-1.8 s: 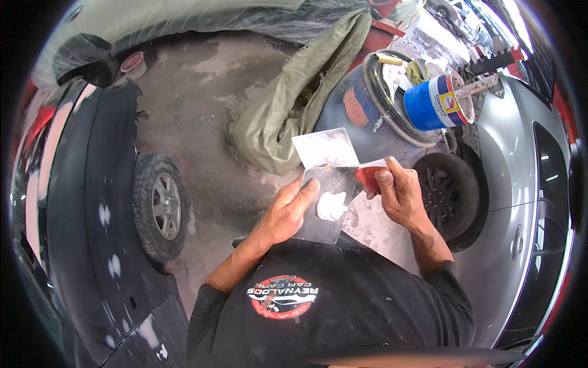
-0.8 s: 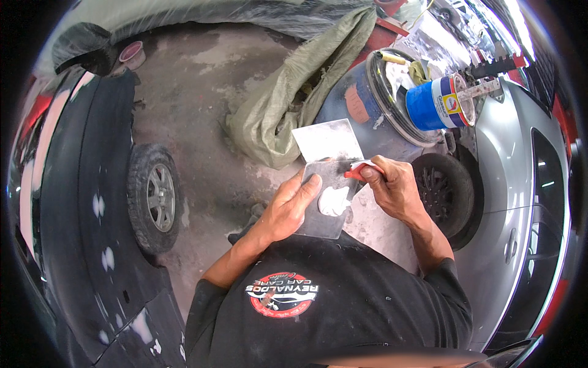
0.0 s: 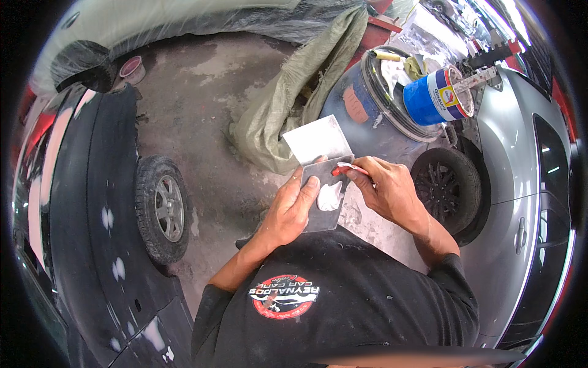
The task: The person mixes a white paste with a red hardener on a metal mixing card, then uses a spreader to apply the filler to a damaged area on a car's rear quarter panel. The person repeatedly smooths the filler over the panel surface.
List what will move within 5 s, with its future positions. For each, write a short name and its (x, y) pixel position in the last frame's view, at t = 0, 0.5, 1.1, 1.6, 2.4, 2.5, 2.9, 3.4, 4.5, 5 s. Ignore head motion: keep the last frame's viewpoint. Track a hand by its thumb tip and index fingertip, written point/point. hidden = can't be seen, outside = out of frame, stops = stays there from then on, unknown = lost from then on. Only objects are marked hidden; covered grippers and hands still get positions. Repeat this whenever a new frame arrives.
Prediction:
metal mixing card: (323, 194) (324, 169) (298, 167) (321, 161) (359, 144) (361, 142) (362, 138) (371, 118) (394, 80) (405, 95)
metal spreader: (317, 141) (320, 135) (304, 120) (326, 118) (365, 113) (368, 113) (366, 106) (368, 84) (385, 52) (395, 62)
red hardener tube: (347, 169) (342, 162) (386, 175) (420, 172) (465, 156) (470, 154) (455, 118) (461, 120) stops
long filler-coated stir stick: (474, 79) (474, 79) (474, 79) (474, 79) (474, 79) (474, 79) (474, 79) (474, 79) (502, 103) (511, 78)
left hand: (314, 180)/(321, 160) (327, 179)/(323, 151) (269, 149)/(287, 142) (302, 147)/(308, 142) (344, 122)/(350, 120) (349, 121)/(355, 118) (350, 117)/(353, 117) (357, 101)/(360, 98) (383, 58)/(382, 56) (393, 69)/(395, 66)
right hand: (352, 174)/(355, 167) (348, 172)/(352, 162) (393, 154)/(383, 146) (433, 163)/(429, 152) (475, 164)/(474, 161) (478, 163)/(477, 160) (451, 119)/(447, 123) (479, 103)/(471, 103) (523, 113)/(515, 110) (537, 107)/(532, 103)

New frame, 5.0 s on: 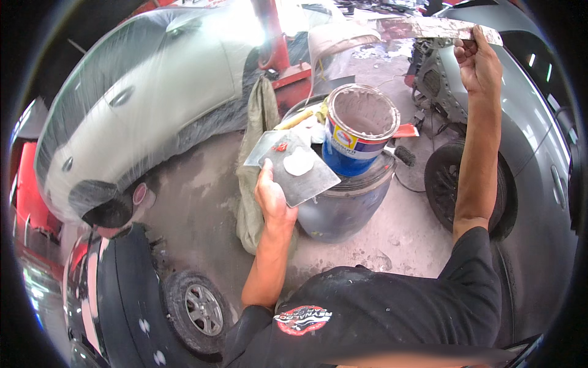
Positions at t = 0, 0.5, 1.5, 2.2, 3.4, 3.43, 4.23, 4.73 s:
metal mixing card: (298, 171) (276, 183) (283, 190) (274, 288) (219, 330) (218, 332) (219, 334) (216, 323)
metal spreader: (266, 147) (252, 160) (256, 154) (260, 247) hidden hidden hidden (218, 276)
long filler-coated stir stick: (409, 30) (320, 141) (431, 61) (360, 107) stops
left hand: (264, 160)/(275, 148) (242, 176)/(256, 162) (252, 185)/(263, 171) (250, 280)/(263, 263) (199, 330)/(204, 318) (197, 332)/(202, 319) (198, 335)/(206, 325) (198, 327)/(202, 315)
right hand: (474, 29)/(465, 31) (445, 107)/(423, 100) (500, 82)/(491, 73) (263, 237)/(255, 231) (345, 260)/(334, 256) (350, 255)/(338, 250) (354, 260)/(356, 252) (230, 284)/(214, 270)

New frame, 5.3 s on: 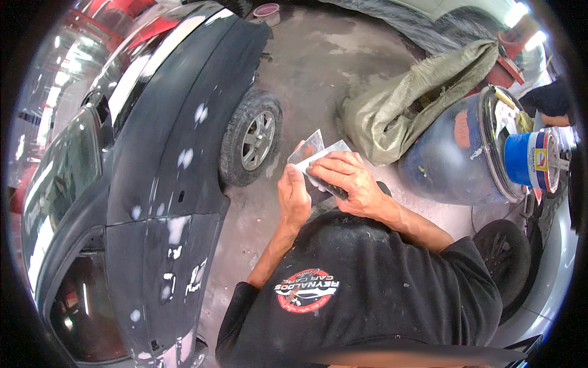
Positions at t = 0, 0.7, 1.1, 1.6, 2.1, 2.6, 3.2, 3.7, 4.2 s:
metal mixing card: (310, 156) (274, 164) (307, 182) (300, 178) (305, 176) (295, 177) (271, 167) (303, 186) (303, 183)
metal spreader: (323, 164) (343, 203) (335, 149) (336, 182) (341, 164) (345, 161) (318, 184) (349, 156) (322, 176)
left hand: (293, 164)/(303, 142) (252, 162)/(253, 149) (292, 177)/(296, 160) (283, 173)/(292, 163) (287, 168)/(290, 153) (270, 174)/(276, 163) (259, 169)/(260, 157) (281, 182)/(287, 169) (284, 177)/(289, 165)
right hand: (336, 195)/(314, 170) (357, 242)/(340, 237) (371, 178)/(334, 162) (358, 205)/(315, 199) (365, 194)/(323, 187) (355, 192)/(324, 180) (339, 204)/(308, 195) (353, 178)/(330, 164) (356, 189)/(313, 181)

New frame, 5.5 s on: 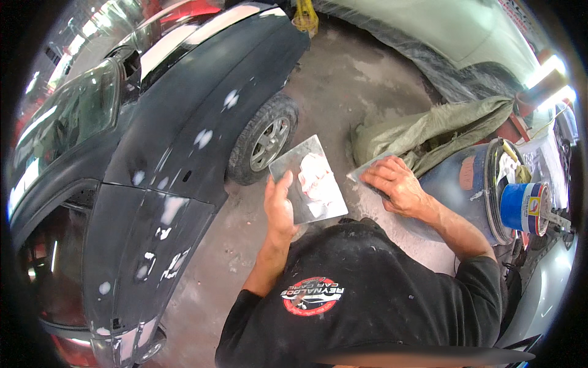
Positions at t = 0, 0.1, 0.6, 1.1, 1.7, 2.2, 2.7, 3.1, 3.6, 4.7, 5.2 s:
metal mixing card: (309, 181) (321, 184) (268, 150) (321, 176) (311, 169) (307, 149) (316, 176) (325, 181) (307, 188) (315, 180) (261, 159)
metal spreader: (370, 174) (363, 159) (337, 183) (360, 147) (349, 174) (329, 177) (349, 165) (358, 145) (372, 168) (341, 155) (337, 190)
left hand: (287, 175)/(295, 162) (306, 176)/(310, 162) (262, 160)/(253, 142) (301, 166)/(306, 157) (292, 163)/(298, 154) (297, 159)/(296, 139) (296, 165)/(298, 156) (310, 171)/(314, 160) (289, 176)/(295, 169) (300, 178)/(305, 159) (254, 167)/(245, 149)
right hand: (382, 196)/(362, 175) (375, 186)/(358, 163) (359, 211)/(332, 190) (382, 178)/(356, 154) (358, 205)/(330, 189) (340, 202)/(316, 182) (356, 193)/(341, 167) (379, 178)/(346, 155) (385, 202)/(357, 180) (357, 176)/(339, 153) (352, 217)/(327, 199)

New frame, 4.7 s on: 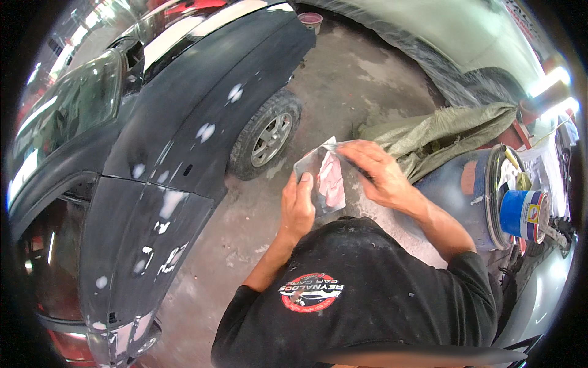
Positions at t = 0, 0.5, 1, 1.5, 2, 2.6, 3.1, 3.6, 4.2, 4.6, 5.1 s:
metal mixing card: (321, 178) (266, 156) (322, 184) (312, 177) (319, 178) (287, 166) (315, 179) (309, 174) (313, 174) (308, 180) (307, 155)
metal spreader: (347, 155) (342, 189) (360, 157) (343, 182) (335, 147) (350, 199) (363, 189) (347, 180) (348, 166) (354, 175) (329, 178)
left hand: (306, 177)/(311, 157) (260, 163)/(251, 145) (302, 173)/(305, 164) (294, 169)/(299, 162) (294, 168)/(306, 157) (268, 159)/(260, 145) (297, 169)/(301, 160) (290, 165)/(300, 160) (301, 166)/(306, 157) (283, 170)/(291, 163) (295, 167)/(300, 148)
right hand: (362, 176)/(346, 152) (356, 218)/(332, 198) (382, 185)/(354, 165) (365, 213)/(331, 185) (357, 175)/(333, 152) (359, 231)/(340, 221) (381, 200)/(344, 187) (365, 209)/(326, 192) (376, 197)/(336, 183) (363, 208)/(337, 186) (336, 205)/(315, 183)

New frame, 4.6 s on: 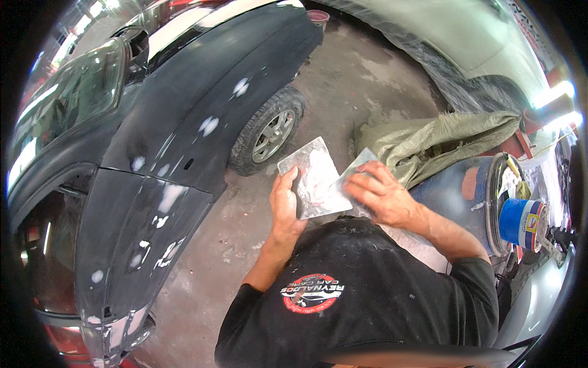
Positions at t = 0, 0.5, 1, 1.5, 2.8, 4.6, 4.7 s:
metal mixing card: (314, 179) (316, 155) (308, 173) (325, 186) (268, 149) (123, 90) (122, 89)
metal spreader: (361, 177) (336, 179) (352, 210) (375, 179) (345, 174) (155, 19) (155, 19)
left hand: (289, 168)/(297, 162) (303, 166)/(308, 147) (293, 164)/(295, 158) (308, 173)/(309, 160) (260, 159)/(247, 143) (109, 104)/(112, 95) (109, 104)/(112, 95)
right hand: (368, 210)/(344, 187) (342, 206)/(323, 183) (361, 241)/(348, 229) (385, 210)/(349, 189) (358, 212)/(338, 189) (158, 21)/(165, 23) (159, 22)/(166, 23)

